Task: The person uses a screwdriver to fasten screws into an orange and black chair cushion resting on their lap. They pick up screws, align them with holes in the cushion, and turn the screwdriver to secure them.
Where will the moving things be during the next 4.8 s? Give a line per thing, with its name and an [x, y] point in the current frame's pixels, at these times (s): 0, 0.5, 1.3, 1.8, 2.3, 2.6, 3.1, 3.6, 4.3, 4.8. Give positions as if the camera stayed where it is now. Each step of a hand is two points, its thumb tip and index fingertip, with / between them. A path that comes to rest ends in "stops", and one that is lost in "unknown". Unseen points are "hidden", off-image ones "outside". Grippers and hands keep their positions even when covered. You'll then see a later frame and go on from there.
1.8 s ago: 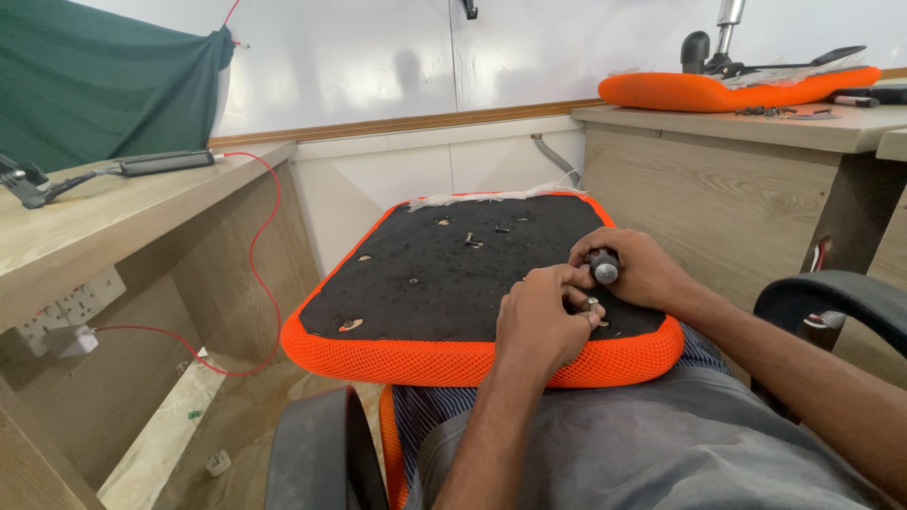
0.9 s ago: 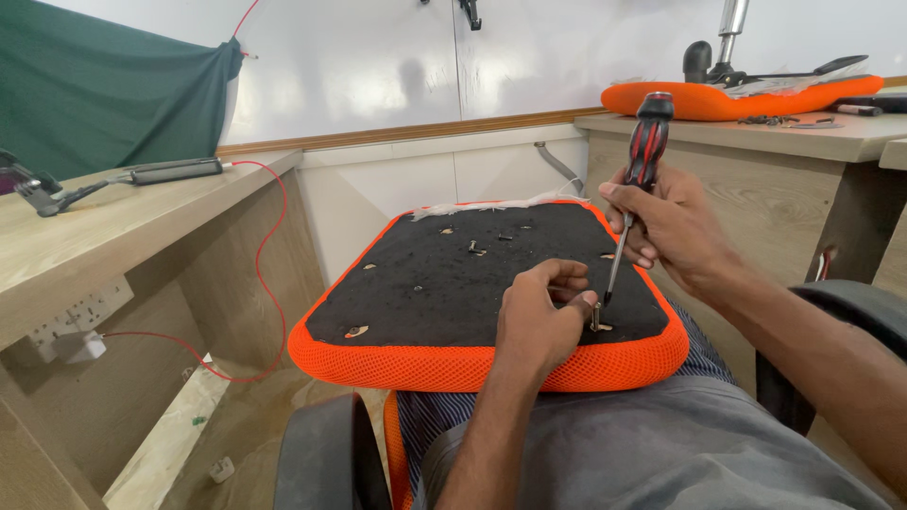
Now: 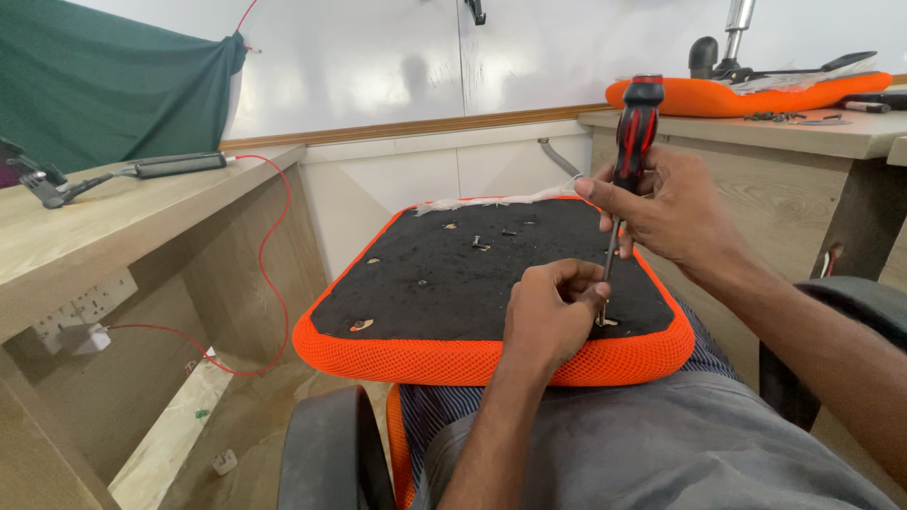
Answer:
red and black screwdriver: [625, 184] [603, 194] [597, 197] [606, 194] [597, 196] [612, 193] [610, 194] stops
right hand: [587, 189]/[602, 195] [618, 213]/[576, 208] [602, 241]/[588, 226] [605, 250]/[602, 247] [605, 243]/[588, 243] [602, 248]/[606, 242] [607, 239]/[592, 241] [604, 244]/[594, 244] [609, 244]/[585, 238] [597, 251]/[597, 247]

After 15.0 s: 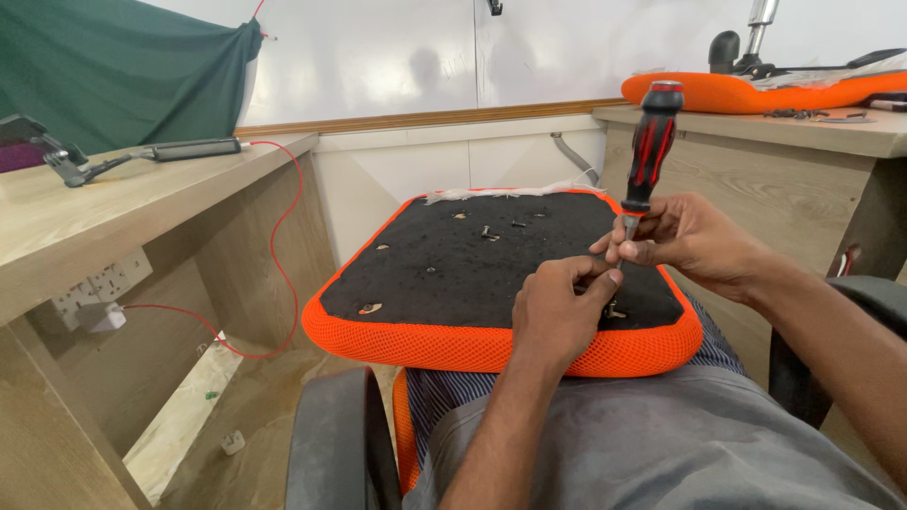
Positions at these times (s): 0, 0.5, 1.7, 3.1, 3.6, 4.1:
red and black screwdriver: [638, 195] [620, 194] [617, 196] [608, 199] [622, 197] [624, 197]
right hand: [620, 254]/[611, 246] [621, 238]/[604, 239] [617, 240]/[609, 226] [617, 249]/[597, 242] [614, 253]/[613, 248] [618, 243]/[612, 239]

